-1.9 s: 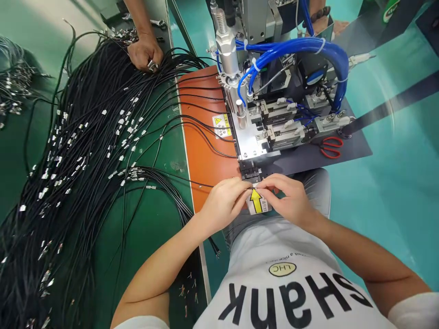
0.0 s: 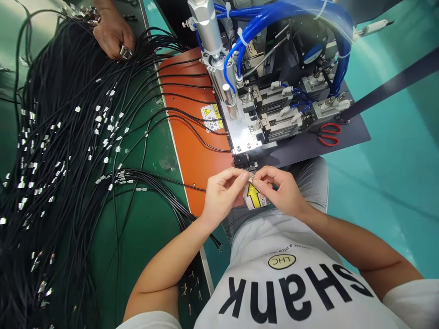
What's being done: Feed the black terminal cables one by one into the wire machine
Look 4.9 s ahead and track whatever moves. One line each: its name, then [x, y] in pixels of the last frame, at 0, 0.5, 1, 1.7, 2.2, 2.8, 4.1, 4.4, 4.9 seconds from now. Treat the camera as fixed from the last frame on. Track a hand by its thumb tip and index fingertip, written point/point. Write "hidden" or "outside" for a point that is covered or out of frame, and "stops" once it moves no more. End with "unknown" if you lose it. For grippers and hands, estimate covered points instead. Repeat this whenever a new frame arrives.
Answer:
black terminal cable: [184, 185] [184, 185] [184, 186] [184, 186] [187, 176] [191, 172] stops
left hand: [250, 175]/[252, 178] [250, 180]/[248, 180] [250, 178]/[248, 179] [254, 179]/[251, 181] [242, 172]/[249, 169] [239, 170]/[248, 164] [241, 169]/[252, 164] [242, 169]/[252, 164] [245, 171]/[252, 164]
right hand: [254, 182]/[256, 185] [253, 182]/[255, 186] [255, 180]/[253, 181] [254, 178]/[252, 180] [259, 160]/[261, 165] stops

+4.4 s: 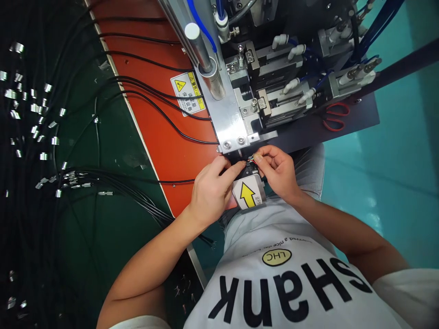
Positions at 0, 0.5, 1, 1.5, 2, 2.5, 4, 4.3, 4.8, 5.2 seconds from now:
black terminal cable: [160, 182] [161, 181] [160, 181] [160, 182] [158, 182] [158, 184] [123, 165] [104, 155] [102, 109] [126, 100]
left hand: [232, 173]/[246, 165] [236, 174]/[245, 163] [238, 175]/[244, 163] [235, 173]/[244, 163] [233, 173]/[242, 165] [233, 176]/[242, 164] [222, 187]/[209, 159] [86, 170]/[84, 155] [103, 153]/[99, 137] [127, 242]/[131, 235]
right hand: [253, 157]/[257, 160] [254, 157]/[257, 160] [257, 158]/[257, 161] [255, 159]/[258, 161] [252, 155]/[255, 159] [259, 159]/[255, 155] [275, 165]/[268, 170] [287, 176]/[283, 176] [298, 182]/[292, 181] [291, 200]/[287, 200]

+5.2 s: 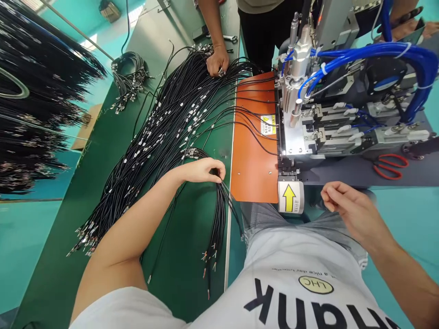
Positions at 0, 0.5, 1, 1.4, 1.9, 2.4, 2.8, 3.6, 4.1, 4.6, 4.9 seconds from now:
black terminal cable: [215, 172] [238, 174] [246, 168] [247, 168] [247, 169] [247, 169] [246, 169] [244, 168] stops
left hand: [222, 181]/[222, 180] [294, 181]/[294, 188] [299, 181]/[302, 182] [299, 175]/[299, 181] [296, 174]/[298, 179] [298, 172]/[299, 172] [295, 169]/[293, 172] [294, 175]/[291, 173] [293, 172]/[290, 173] stops
right hand: [328, 189]/[325, 193] [315, 188]/[311, 188] [305, 176]/[304, 180] [309, 173]/[309, 176] [303, 175]/[305, 175] [296, 177]/[298, 177] [297, 176]/[297, 177] [292, 180]/[294, 183] [291, 179]/[293, 183] [292, 179]/[292, 182] [295, 176]/[295, 177]

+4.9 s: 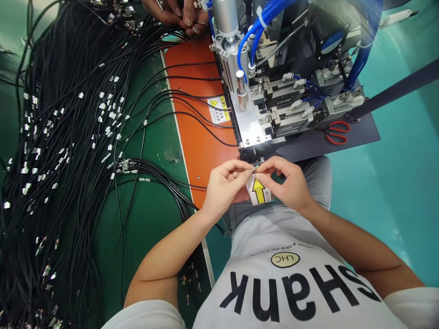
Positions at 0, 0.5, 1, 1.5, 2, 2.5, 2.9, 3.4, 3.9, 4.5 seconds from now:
black terminal cable: [188, 186] [189, 186] [190, 185] [188, 184] [186, 184] [187, 187] [189, 184] [193, 170] [196, 169] [197, 168]
left hand: [253, 171]/[253, 170] [257, 173]/[254, 172] [256, 173]/[256, 171] [254, 175]/[250, 174] [253, 171]/[251, 173] [257, 173]/[254, 175] [260, 177]/[259, 178] [248, 163]/[254, 159] [245, 164]/[255, 157] [247, 164]/[258, 158]
right hand: [258, 175]/[258, 175] [259, 171]/[258, 173] [259, 173]/[259, 174] [258, 176]/[259, 181] [258, 175]/[258, 178] [264, 171]/[260, 171] [264, 174]/[265, 179] [268, 154]/[269, 159] stops

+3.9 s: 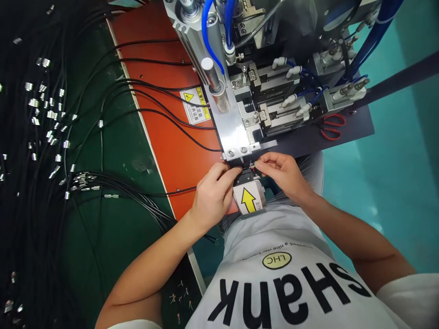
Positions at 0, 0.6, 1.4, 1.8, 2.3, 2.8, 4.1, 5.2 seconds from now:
black terminal cable: [167, 194] [170, 193] [168, 191] [165, 193] [166, 195] [166, 195] [170, 194] [167, 204]
left hand: [231, 179]/[242, 171] [233, 179]/[246, 170] [240, 183]/[246, 170] [236, 180]/[245, 170] [234, 180]/[245, 170] [235, 180]/[242, 172] [233, 180]/[240, 172] [220, 202]/[225, 181]
right hand: [255, 163]/[258, 167] [256, 164]/[258, 168] [257, 163]/[258, 166] [255, 164]/[257, 166] [255, 162]/[257, 165] [255, 164]/[257, 167] [264, 170]/[257, 162] [275, 167]/[267, 172]

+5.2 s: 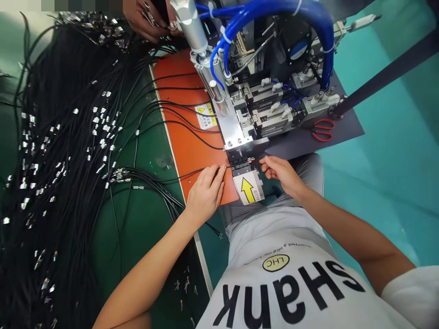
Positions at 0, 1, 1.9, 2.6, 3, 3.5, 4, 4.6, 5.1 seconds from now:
black terminal cable: [182, 177] [148, 125] [132, 127] hidden hidden hidden hidden hidden hidden
black terminal cable: hidden hidden [148, 191] [170, 187] [171, 179] [176, 178] [173, 179] stops
left hand: [222, 187]/[225, 168] [157, 130]/[161, 133] [143, 185]/[154, 185] [231, 190]/[229, 196] [238, 187]/[238, 186] [241, 183]/[243, 183] [238, 182]/[240, 182] [240, 179]/[240, 170] [239, 177]/[238, 175]
right hand: [265, 157]/[261, 163] [290, 173]/[286, 171] [282, 181]/[278, 181] [247, 201]/[244, 180] [246, 183]/[246, 186] [258, 162]/[260, 168] [240, 180]/[245, 178] [240, 178]/[243, 178] [239, 178]/[244, 181]

